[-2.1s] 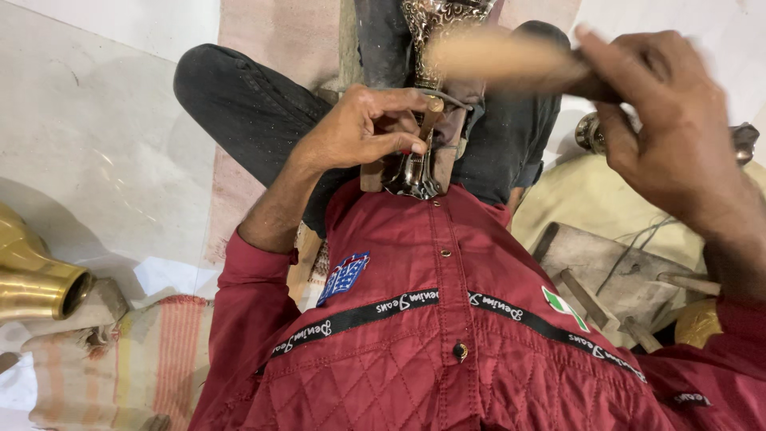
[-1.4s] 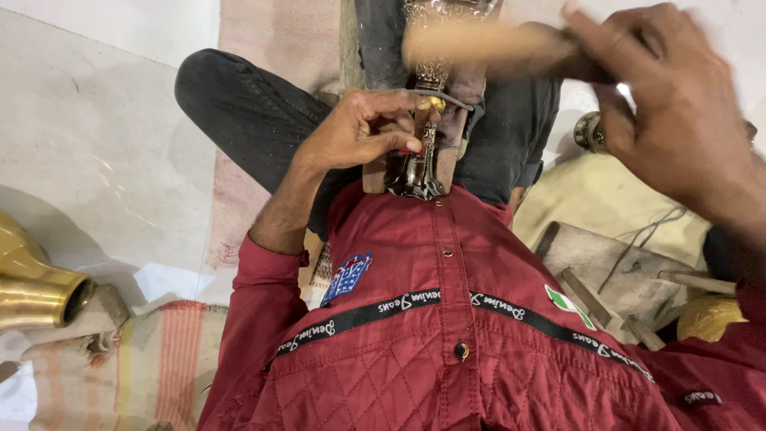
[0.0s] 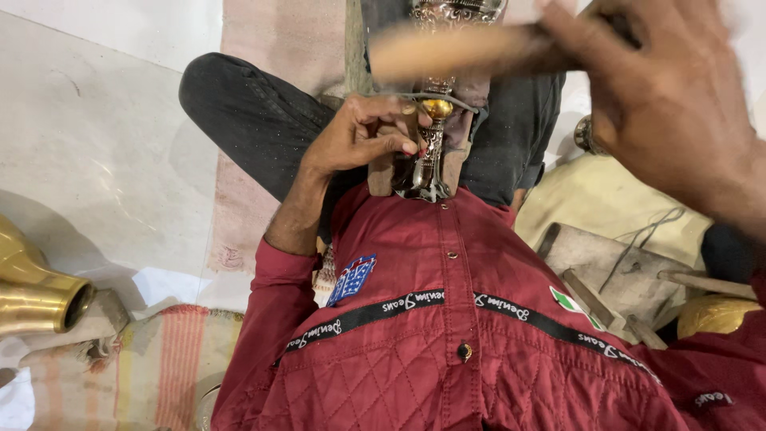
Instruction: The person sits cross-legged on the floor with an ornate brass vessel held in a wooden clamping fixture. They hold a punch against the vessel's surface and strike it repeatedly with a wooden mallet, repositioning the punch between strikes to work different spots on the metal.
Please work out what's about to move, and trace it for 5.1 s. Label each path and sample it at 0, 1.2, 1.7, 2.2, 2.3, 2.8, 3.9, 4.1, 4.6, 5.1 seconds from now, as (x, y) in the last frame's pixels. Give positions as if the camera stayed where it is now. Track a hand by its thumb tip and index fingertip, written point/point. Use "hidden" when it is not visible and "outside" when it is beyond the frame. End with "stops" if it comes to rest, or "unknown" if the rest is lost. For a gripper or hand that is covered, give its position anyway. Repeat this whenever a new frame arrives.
wooden mallet stick: (533, 47) hidden hidden hidden (569, 9) (598, 50) (582, 101) (584, 104) (592, 94) (601, 89)
small punch with red band: (409, 127) (410, 141) (395, 121) (462, 124) (475, 126) (485, 123) stops
ornate engraved brass vase: (439, 79) hidden hidden (463, 60) stops
left hand: (410, 149)/(417, 136) (430, 147)/(408, 129) (411, 123)/(392, 112) (457, 143)/(462, 108) (466, 147)/(477, 103) (475, 143)/(487, 94) stops

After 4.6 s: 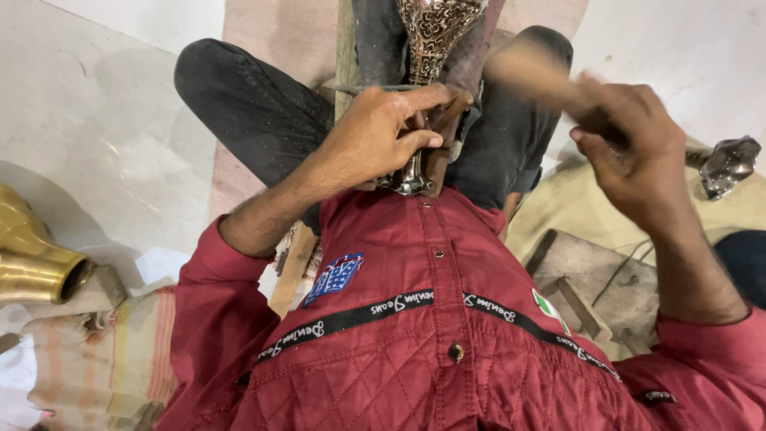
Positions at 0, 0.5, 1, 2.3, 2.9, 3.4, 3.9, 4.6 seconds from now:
wooden mallet stick: (567, 96) (576, 91) (590, 55) (559, 84) (559, 65) (551, 61) (539, 49) (522, 46)
small punch with red band: (449, 116) (450, 117) (446, 117) (429, 115) (421, 114) (415, 115) (407, 111) (399, 113)
left hand: (439, 141)/(455, 95) (438, 141)/(452, 92) (432, 142)/(447, 92) (418, 140)/(439, 95) (413, 142)/(428, 96) (407, 138)/(423, 97) (403, 138)/(418, 95) (399, 137)/(413, 99)
right hand: (576, 137)/(592, 81) (578, 134)/(586, 92) (577, 127)/(581, 86) (576, 113)/(574, 53) (576, 99)/(570, 44) (582, 92)/(547, 38) (564, 84)/(533, 16) (551, 69)/(520, 30)

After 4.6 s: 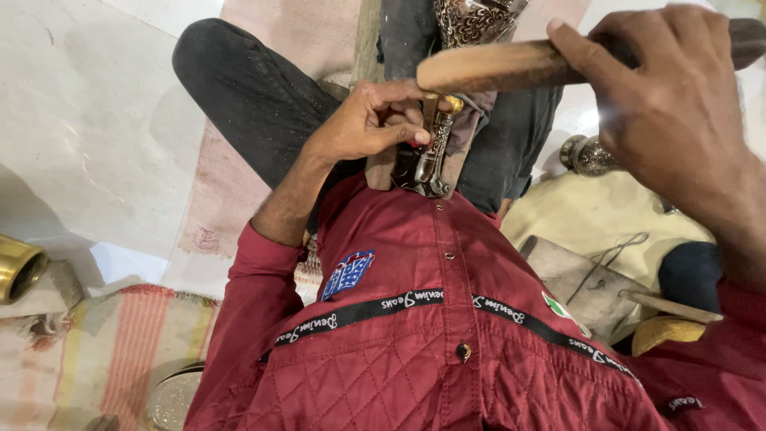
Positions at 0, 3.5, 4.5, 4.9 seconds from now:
wooden mallet stick: (574, 59) hidden (601, 81) (580, 120)
small punch with red band: (429, 114) (463, 122) (490, 125) (489, 127)
left hand: (425, 138)/(443, 101) (456, 143)/(467, 104) (479, 146)/(499, 101) (477, 148)/(495, 103)

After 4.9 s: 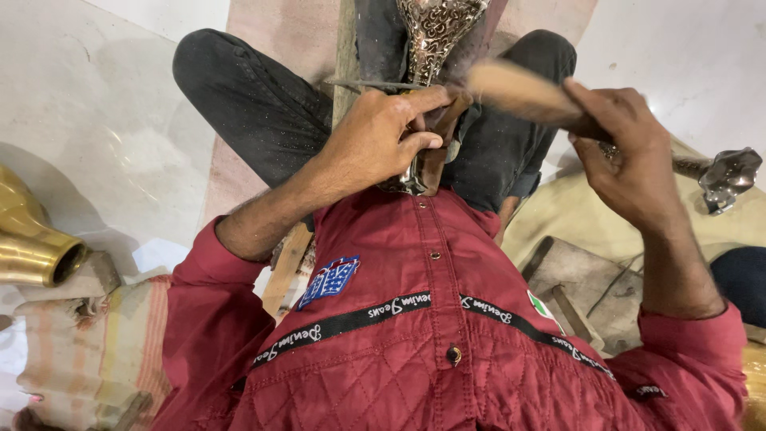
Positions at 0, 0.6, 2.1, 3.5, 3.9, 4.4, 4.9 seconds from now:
wooden mallet stick: (559, 105) (602, 56) (568, 101) (552, 81) (584, 14) (573, 22) (548, 29)
small punch with red band: (450, 117) (449, 117) (439, 112) (421, 113) (422, 110) (414, 113) (409, 113)
left hand: (440, 141)/(455, 91) (437, 139)/(454, 95) (425, 136)/(451, 86) (411, 130)/(433, 84) (408, 131)/(430, 83) (405, 139)/(423, 90) (399, 138)/(418, 95)
right hand: (576, 137)/(574, 87) (582, 137)/(585, 100) (587, 125)/(592, 81) (584, 101)/(578, 58) (585, 100)/(574, 48) (580, 88)/(574, 20) (583, 90)/(555, 21)

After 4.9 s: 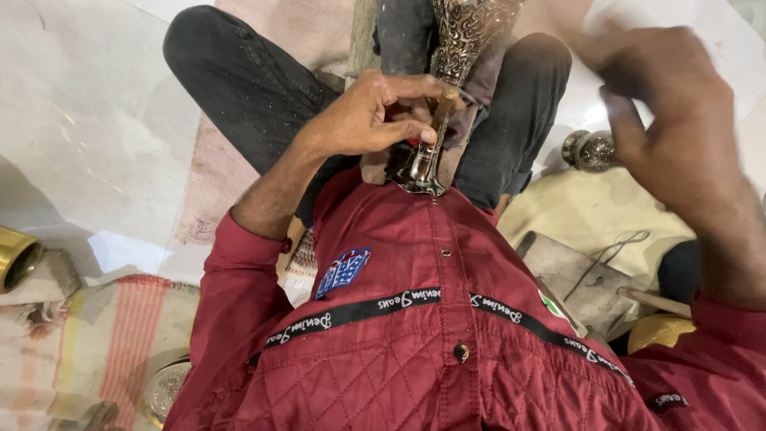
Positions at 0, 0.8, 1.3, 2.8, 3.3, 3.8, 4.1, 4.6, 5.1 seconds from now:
wooden mallet stick: (595, 43) (585, 61) (574, 57) hidden hidden hidden (566, 53) (594, 62) (597, 86)
small punch with red band: (442, 113) (434, 108) (430, 105) (412, 123) (392, 93) (451, 115) (468, 117) stops
left hand: (430, 137)/(451, 95) (427, 134)/(447, 96) (423, 135)/(445, 92) (428, 128)/(400, 100) (407, 101)/(381, 75) (444, 139)/(459, 99) (455, 140)/(472, 94) (455, 138)/(470, 91) (458, 139)/(476, 97)
right hand: (619, 102)/(607, 36) (622, 91)/(604, 44) (618, 93)/(591, 41) unknown

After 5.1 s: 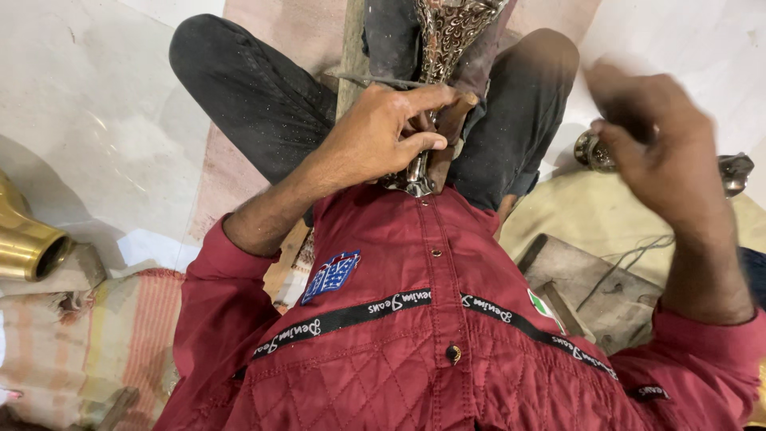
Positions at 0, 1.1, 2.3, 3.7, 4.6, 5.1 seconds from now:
wooden mallet stick: (596, 81) (589, 94) (585, 87) (568, 72) hidden hidden
small punch with red band: (456, 117) (455, 112) (445, 114) (427, 120) (406, 115) (386, 109)
left hand: (444, 143)/(462, 98) (439, 143)/(458, 93) (431, 142)/(452, 90) (421, 143)/(441, 102) (420, 127)/(399, 86) (400, 115)/(372, 87)
right hand: (595, 127)/(614, 69) (610, 124)/(608, 79) (610, 110)/(596, 58) (608, 100)/(609, 56) unknown

